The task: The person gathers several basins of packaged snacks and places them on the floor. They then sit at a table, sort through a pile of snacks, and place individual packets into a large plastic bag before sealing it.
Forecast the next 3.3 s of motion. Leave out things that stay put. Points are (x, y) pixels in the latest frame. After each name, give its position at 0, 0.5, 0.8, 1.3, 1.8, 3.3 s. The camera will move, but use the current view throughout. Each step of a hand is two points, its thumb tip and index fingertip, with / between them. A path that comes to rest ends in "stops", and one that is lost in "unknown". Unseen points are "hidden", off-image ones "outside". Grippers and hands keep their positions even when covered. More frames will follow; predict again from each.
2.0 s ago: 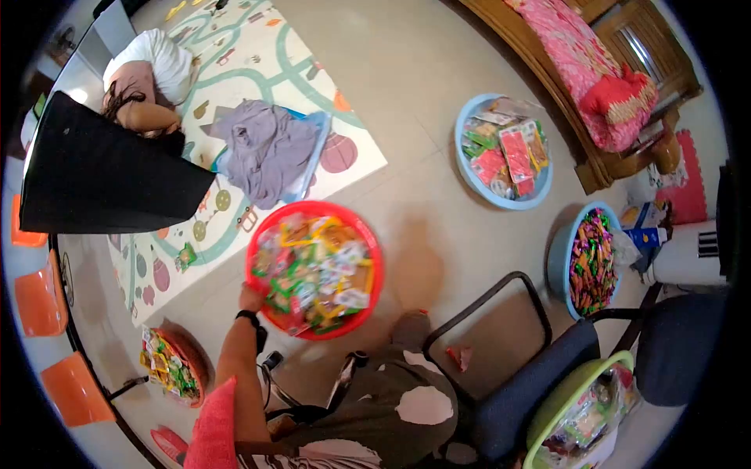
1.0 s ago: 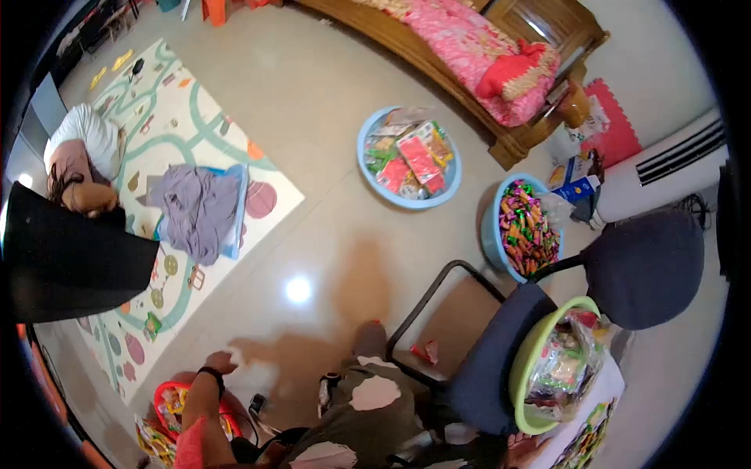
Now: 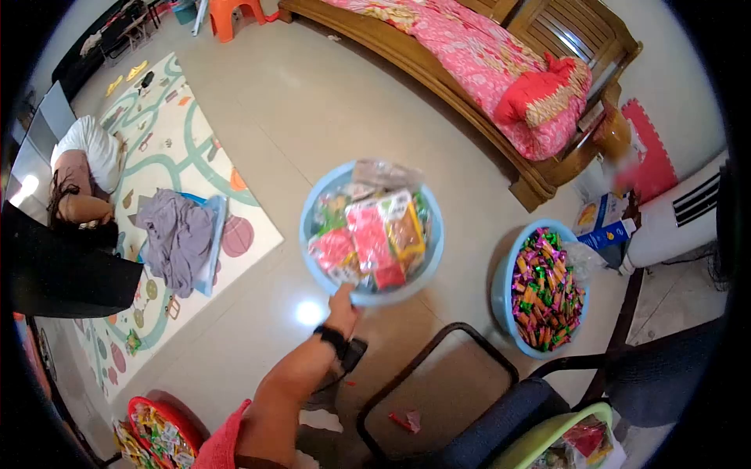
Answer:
light blue basin of bagged snacks: (371, 232) (307, 192) (266, 126) (252, 108) stops
green basin of bagged snacks: (563, 446) (558, 430) (559, 431) outside outside (302, 170)
left hand: (351, 281)/(350, 279) (286, 242)/(287, 240) (258, 208)/(259, 204) outside/(465, 438) (311, 449)/(332, 412) (369, 260)/(373, 260)
right hand: (533, 464)/(522, 455) (521, 451)/(512, 444) (513, 458)/(504, 453) outside outside (358, 301)/(363, 287)

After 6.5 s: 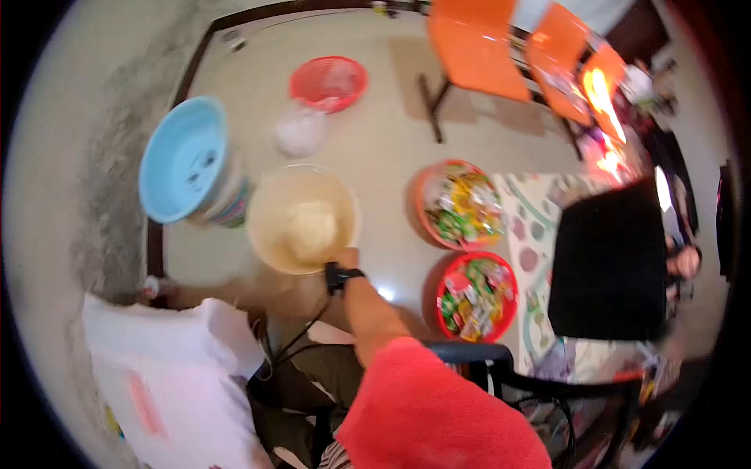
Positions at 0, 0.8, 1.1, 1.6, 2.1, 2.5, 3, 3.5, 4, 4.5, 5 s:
red and cream bucket: (304, 219) (329, 155) stops
clear zip bag: hidden (128, 398) (128, 398) (128, 398) (126, 398) (136, 437) (188, 458) stops
pink and white snack packet: hidden hidden hidden hidden hidden outside outside outside outside outside (213, 434)
left hand: outside/(216, 468) (221, 412)/(196, 405) (228, 417)/(205, 407) outside outside outside outside outside outside outside outside
right hand: (333, 255)/(336, 243) (359, 210)/(357, 210) (252, 226)/(253, 221) (140, 408)/(130, 404) (133, 396)/(133, 395) (157, 450)/(154, 451) unknown

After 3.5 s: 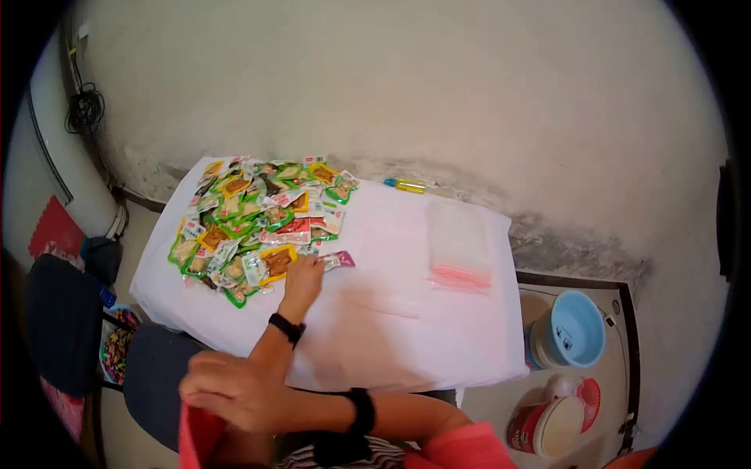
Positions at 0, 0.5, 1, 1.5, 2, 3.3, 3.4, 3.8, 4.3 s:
clear zip bag: (385, 277) (385, 277) (385, 277) (389, 275) (369, 296) (368, 293) (366, 292) (365, 298) (365, 301)
pink and white snack packet: (332, 261) (333, 310) (377, 353) (451, 351) (453, 335) stops
left hand: (318, 268)/(320, 267) (320, 323)/(324, 317) (338, 351)/(341, 343) (370, 314)/(369, 312) (362, 338)/(362, 337) (371, 330)/(371, 326) (372, 329)/(374, 326) (373, 345)/(378, 343) (372, 347)/(378, 344)
right hand: (196, 399)/(197, 398) (382, 342)/(378, 337) (390, 347)/(387, 342) (466, 349)/(464, 349) (412, 347)/(418, 338) (396, 334)/(393, 336) (395, 334)/(393, 337) (404, 331)/(400, 333) (465, 334)/(480, 326)

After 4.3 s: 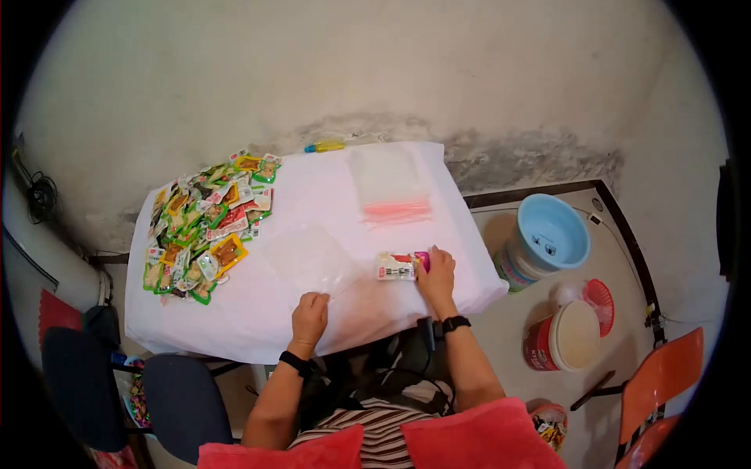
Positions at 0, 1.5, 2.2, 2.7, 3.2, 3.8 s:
clear zip bag: (307, 260) (309, 257) (322, 250) (331, 243) (323, 255) (326, 255)
pink and white snack packet: (402, 266) (339, 270) (334, 272) (340, 259) (333, 261) (341, 245)
left hand: (324, 300)/(327, 295) (330, 296)/(334, 290) (335, 312)/(335, 296) (338, 292)/(337, 272) (325, 300)/(325, 294) (343, 287)/(340, 264)
right hand: (415, 263)/(429, 250) (358, 275)/(359, 273) (354, 288)/(355, 283) (356, 288)/(359, 284) (351, 293)/(351, 281) (356, 288)/(351, 277)

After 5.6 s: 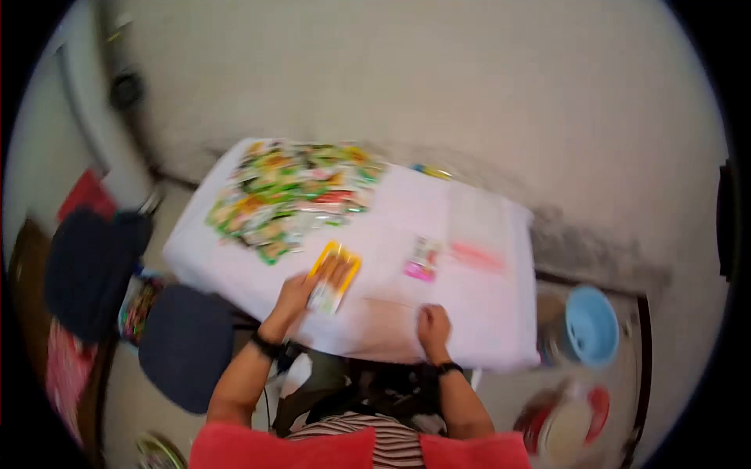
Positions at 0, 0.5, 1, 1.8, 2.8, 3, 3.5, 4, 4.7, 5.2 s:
yellow snack packet: (332, 277) (397, 312) (394, 284) (389, 273) (392, 255) stops
pink and white snack packet with silver back: hidden (309, 224) (309, 224) (309, 224) (309, 224) (311, 220) (332, 242) (334, 293) (393, 341) (411, 347)
left hand: (319, 273)/(325, 279) (384, 314)/(390, 315) (372, 299)/(365, 284) (370, 304)/(369, 303) (369, 298)/(366, 290) (320, 243)/(313, 226) (312, 248)/(315, 237) (317, 300)/(322, 281) (387, 309)/(390, 308) (388, 306)/(389, 304)
right hand: (422, 310)/(423, 307) (424, 312)/(426, 310) (422, 315)/(425, 312) (396, 293)/(399, 290) (399, 291)/(400, 287) (406, 306)/(406, 298) (410, 308)/(411, 302) (388, 329)/(392, 305) (413, 342)/(407, 335) (430, 350)/(424, 349)

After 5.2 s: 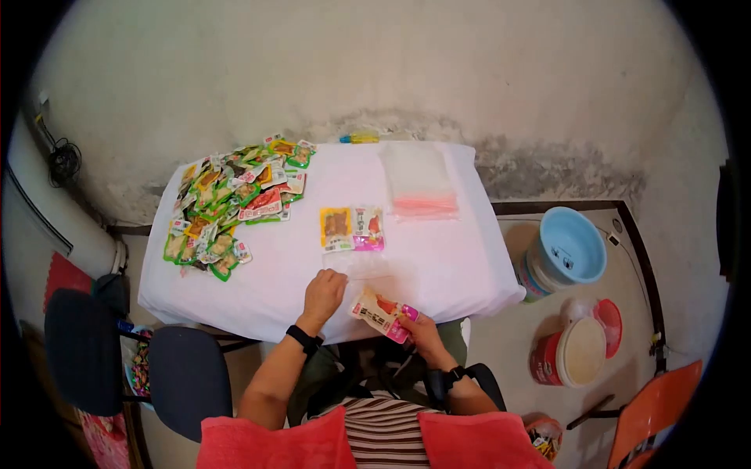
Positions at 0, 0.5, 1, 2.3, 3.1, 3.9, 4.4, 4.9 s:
pink and white snack packet with silver back: (385, 314) (323, 267) (286, 243) stops
green snack packet: (219, 245) (219, 245) (219, 245) (219, 245) (329, 279) (367, 300) (345, 248) (345, 229)
left hand: (344, 281)/(344, 278) (333, 291)/(336, 284) (220, 244)/(211, 236) (245, 258)/(237, 245) (307, 292)/(312, 290) (345, 271)/(347, 266) (348, 275)/(353, 270) (351, 273)/(354, 266)
right hand: (400, 312)/(395, 312) (330, 260)/(325, 260) (306, 278)/(304, 274) (314, 286)/(312, 275) (329, 291)/(330, 281) (379, 303)/(376, 297) (354, 253)/(351, 248) (355, 249)/(359, 232)

